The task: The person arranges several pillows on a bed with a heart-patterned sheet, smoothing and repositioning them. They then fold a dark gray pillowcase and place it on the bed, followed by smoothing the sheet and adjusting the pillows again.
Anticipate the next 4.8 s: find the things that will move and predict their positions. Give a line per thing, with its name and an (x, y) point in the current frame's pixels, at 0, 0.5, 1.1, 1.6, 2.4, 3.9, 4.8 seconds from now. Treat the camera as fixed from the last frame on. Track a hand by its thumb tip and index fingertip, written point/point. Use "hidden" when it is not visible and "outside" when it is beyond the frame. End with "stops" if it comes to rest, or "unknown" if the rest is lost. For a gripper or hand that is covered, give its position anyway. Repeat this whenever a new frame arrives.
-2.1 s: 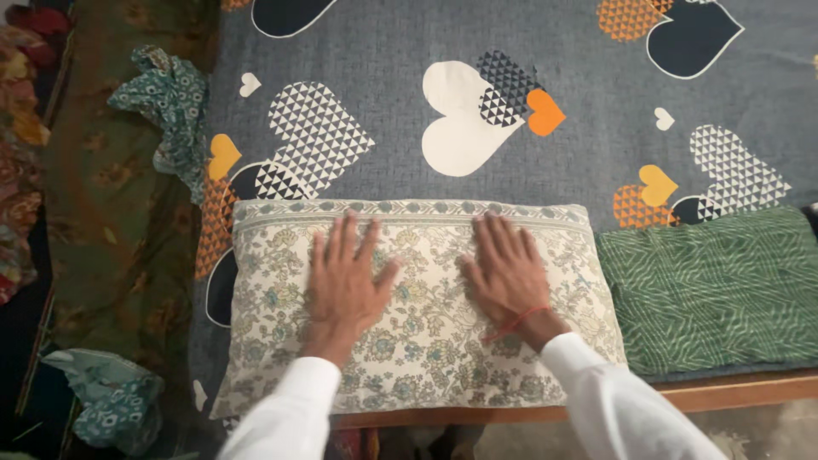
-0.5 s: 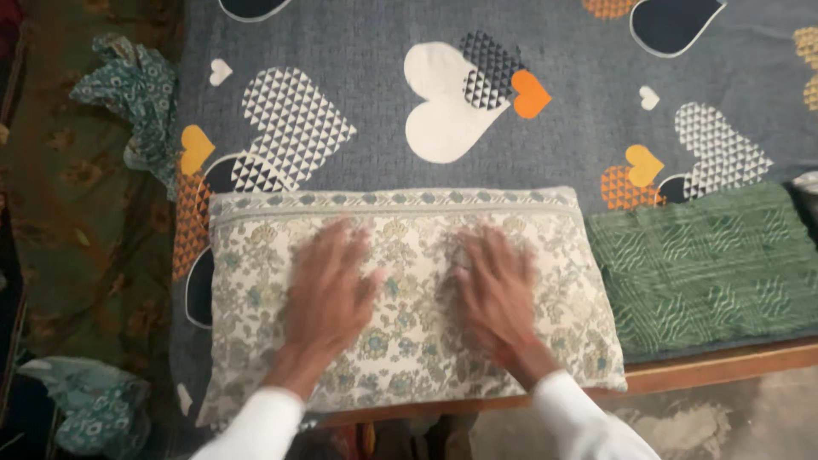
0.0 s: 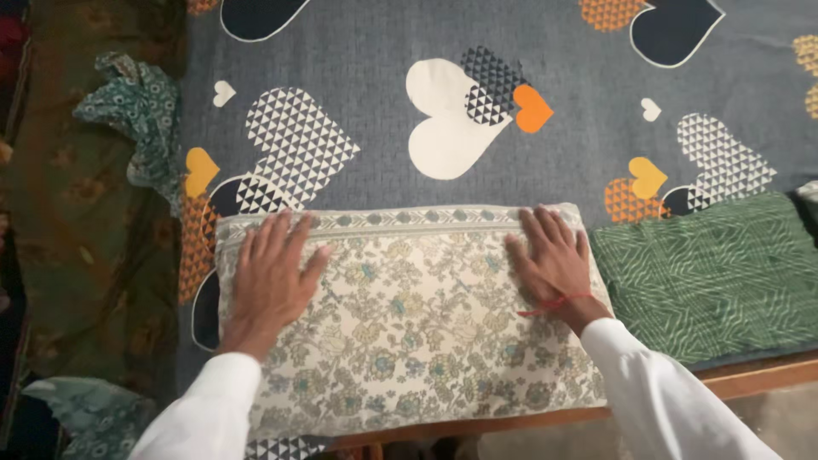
left hand: (326, 247)/(305, 210) (305, 239)/(260, 202) (308, 320)/(271, 273) (352, 285)/(305, 234) (360, 260)/(317, 220) unknown
right hand: (510, 240)/(526, 210) (537, 235)/(562, 202) (518, 295)/(547, 253) (522, 289)/(544, 250) (519, 274)/(540, 235) unknown

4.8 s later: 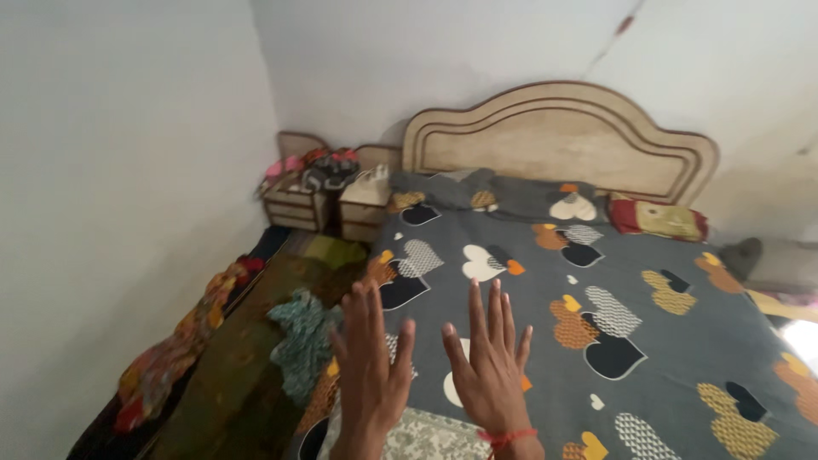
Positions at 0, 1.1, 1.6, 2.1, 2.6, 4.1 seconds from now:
left hand: (409, 322)/(367, 283) (242, 258)/(223, 231) (196, 222)/(190, 199) (260, 178)/(257, 159) (325, 137)/(321, 121) (385, 95)/(387, 90)
right hand: (446, 329)/(473, 285) (280, 252)/(305, 227) (231, 221)/(257, 197) (286, 174)/(308, 155) (351, 135)/(371, 121) (405, 95)/(421, 87)

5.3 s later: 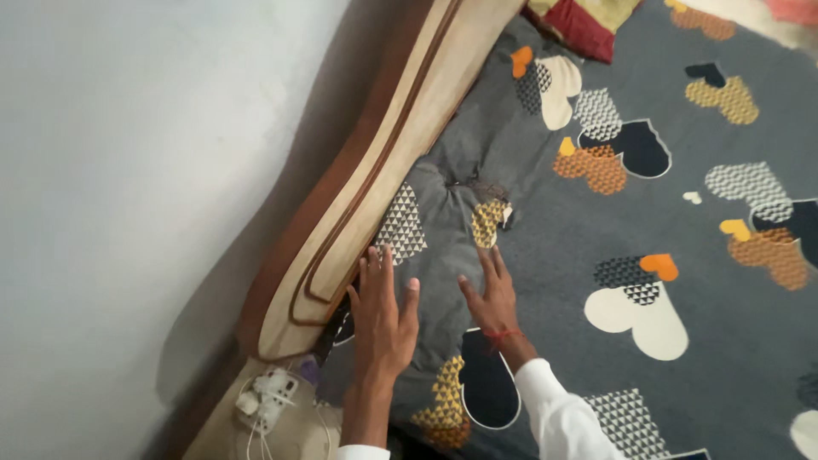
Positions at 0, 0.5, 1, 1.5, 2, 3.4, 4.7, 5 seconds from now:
gray pillow with yellow patterned hearts: (432, 284) (432, 253) (462, 249) (632, 281) (567, 313) (515, 305) (433, 275) (433, 275)
left hand: (416, 282)/(386, 246) (438, 280)/(393, 244) (465, 273)/(446, 246) (530, 259)/(552, 226) (494, 237)/(474, 261) (481, 250)/(491, 246) (385, 326)/(351, 283) (399, 317)/(367, 280)
right hand: (463, 282)/(484, 250) (435, 277)/(442, 276) (472, 317)/(460, 295) (785, 217)/(743, 193) (686, 247)/(664, 231) (580, 247)/(579, 244) (468, 351)/(475, 319) (464, 324)/(484, 291)

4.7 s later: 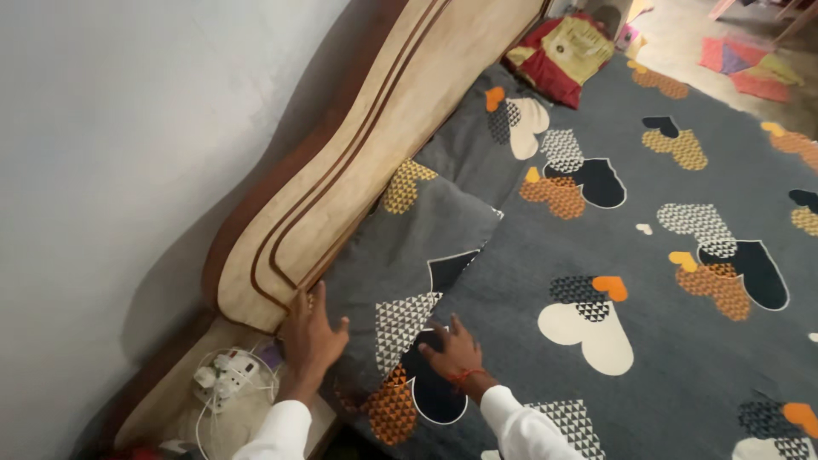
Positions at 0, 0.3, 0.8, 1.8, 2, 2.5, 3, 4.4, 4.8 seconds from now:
gray pillow with yellow patterned hearts: (394, 279) (394, 279) (407, 269) (434, 247) (434, 247) (434, 247) (434, 247) hidden hidden
gray pillow with white and orange hearts: (483, 151) (483, 151) (483, 151) (483, 151) (478, 90) (481, 172) (555, 259) hidden hidden
left hand: (344, 318)/(318, 279) (365, 317)/(340, 283) (375, 311)/(348, 274) (436, 256)/(426, 211) (437, 264)/(427, 222) (447, 246)/(439, 228) (468, 270)/(472, 229) outside outside
right hand: (420, 348)/(431, 323) (422, 327)/(446, 300) (413, 318)/(446, 288) (490, 185)/(497, 208) (501, 155)/(498, 166) (528, 246)/(518, 255) (565, 325)/(570, 290) outside unknown

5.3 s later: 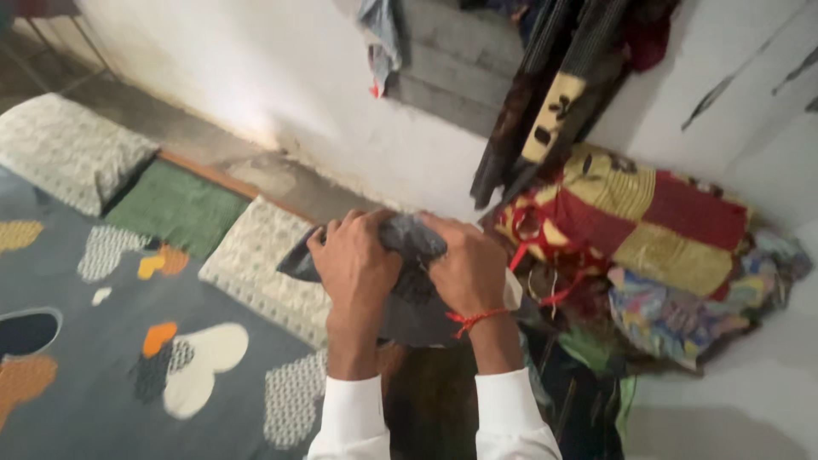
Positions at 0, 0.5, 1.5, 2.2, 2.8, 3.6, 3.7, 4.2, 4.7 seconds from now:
gray pillow with white and orange hearts: (409, 279) (426, 174) (349, 72) (226, 16) outside outside outside outside outside
left hand: (386, 252)/(392, 217) (411, 151)/(416, 130) (334, 52)/(330, 30) outside outside outside outside outside outside
right hand: (444, 252)/(427, 218) (448, 147)/(438, 125) (362, 44)/(347, 28) outside outside outside outside outside outside

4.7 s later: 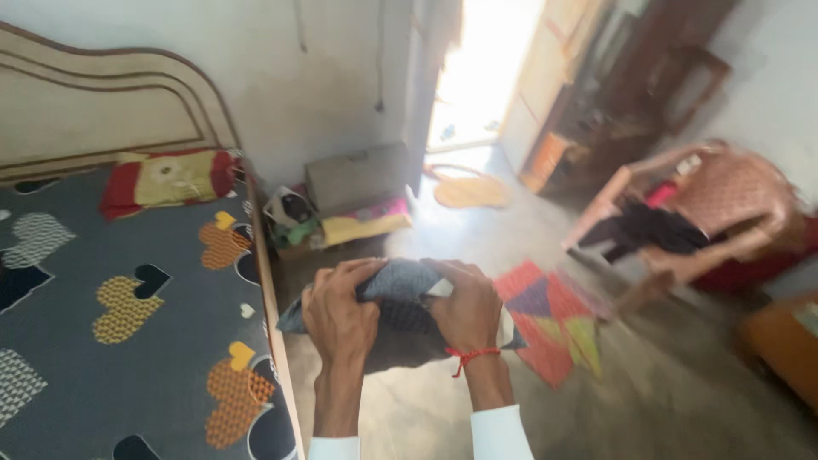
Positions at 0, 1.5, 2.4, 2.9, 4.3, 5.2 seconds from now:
gray pillow with white and orange hearts: (403, 313) (63, 113) (68, 153) (68, 153) (68, 153) (82, 141)
red and yellow patchwork pillow: (169, 181) (169, 181) (163, 175) (133, 148) outside outside
left hand: (371, 298)/(381, 260) (45, 104)/(30, 80) (205, 202)/(171, 221) (167, 175)/(140, 192) (127, 249)/(89, 287) (106, 205)/(120, 224)
right hand: (424, 291)/(427, 255) (77, 85)/(51, 66) (206, 174)/(194, 168) (175, 177)/(168, 172) (155, 237)/(147, 228) (128, 196)/(136, 204)

